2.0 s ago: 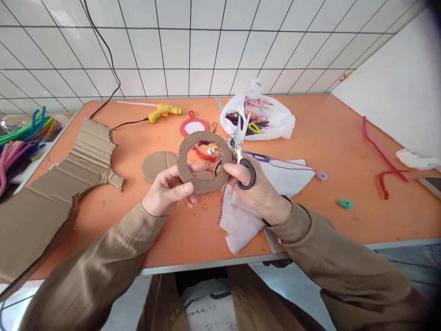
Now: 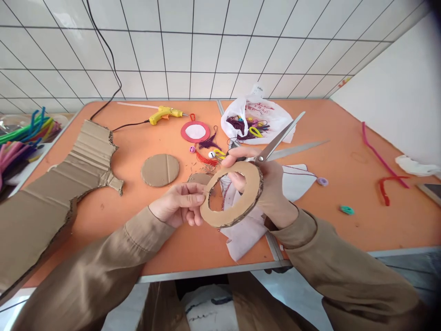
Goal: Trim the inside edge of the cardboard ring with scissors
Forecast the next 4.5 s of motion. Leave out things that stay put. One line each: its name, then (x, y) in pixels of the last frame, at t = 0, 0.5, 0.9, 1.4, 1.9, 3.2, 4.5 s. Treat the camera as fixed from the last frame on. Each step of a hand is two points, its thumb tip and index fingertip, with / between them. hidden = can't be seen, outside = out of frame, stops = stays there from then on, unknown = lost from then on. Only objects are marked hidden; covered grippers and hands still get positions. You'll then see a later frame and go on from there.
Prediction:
cardboard ring: (231, 194) (210, 160) (215, 164) (211, 162) (209, 160) (198, 152) (205, 159)
black-handled scissors: (262, 159) (218, 182) (210, 180) (207, 180) (208, 179) (212, 172) hidden
left hand: (209, 198)/(208, 197) (188, 174)/(182, 176) (197, 179)/(186, 180) (195, 177)/(182, 178) (194, 176)/(181, 176) (189, 172)/(181, 173) (195, 178)/(185, 180)
right hand: (227, 167)/(225, 157) (208, 190)/(204, 188) (214, 178)/(198, 167) (216, 178)/(199, 170) (219, 177)/(200, 171) (210, 184)/(212, 184) unknown

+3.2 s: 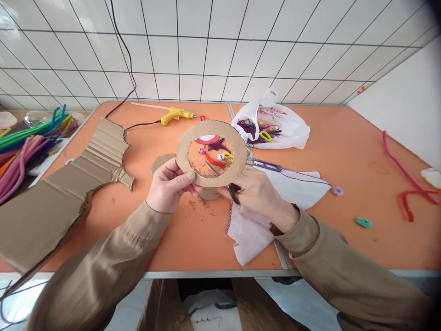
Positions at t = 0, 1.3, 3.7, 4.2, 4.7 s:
cardboard ring: (212, 154) (218, 160) (224, 168) stops
black-handled scissors: (222, 175) hidden (218, 185) (217, 185) (218, 190)
left hand: (202, 173)/(193, 173) (208, 179)/(196, 180) stops

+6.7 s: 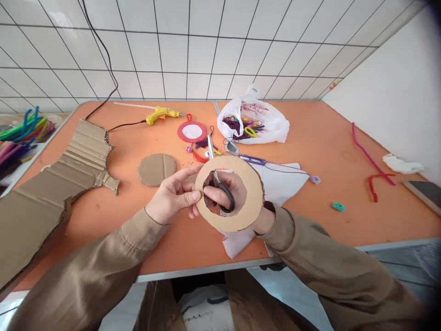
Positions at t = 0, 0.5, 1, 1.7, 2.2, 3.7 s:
cardboard ring: (229, 193) (208, 176) (198, 155) (200, 165) (197, 170) (204, 175)
black-handled scissors: (211, 177) (216, 175) (225, 173) (225, 168) (225, 165) (237, 157)
left hand: (204, 193)/(208, 167) (191, 183)/(197, 169) (188, 175)/(184, 171) (191, 173)/(191, 183) (179, 169)/(182, 180) (200, 197)/(215, 189)

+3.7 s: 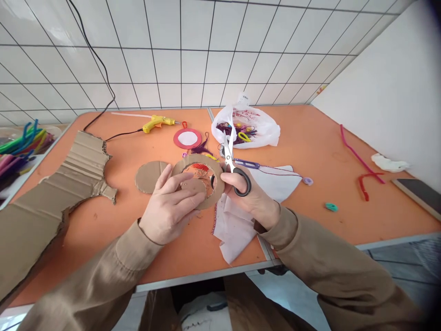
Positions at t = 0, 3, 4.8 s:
black-handled scissors: (229, 163) (200, 192) (198, 191)
left hand: (196, 203)/(210, 195) (191, 192)/(175, 184) (193, 193)/(178, 187)
right hand: (215, 175)/(218, 177) (198, 198)/(191, 197) (194, 198)/(187, 193)

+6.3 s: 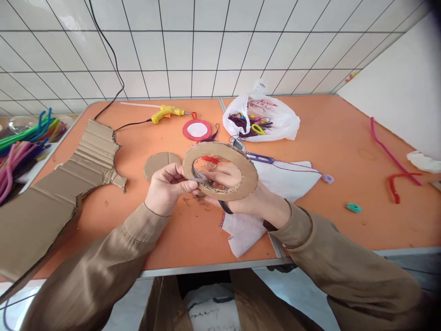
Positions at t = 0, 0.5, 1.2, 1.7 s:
cardboard ring: (220, 171) (221, 172) (235, 188) (223, 166)
black-handled scissors: (209, 184) (227, 162) (221, 168) (220, 171)
left hand: (203, 185)/(188, 180) (204, 186)/(194, 182) (210, 189)/(202, 189) (202, 187)/(195, 182)
right hand: (202, 193)/(196, 184) (213, 176)/(202, 168) (209, 191)/(210, 188) (210, 193)/(200, 177)

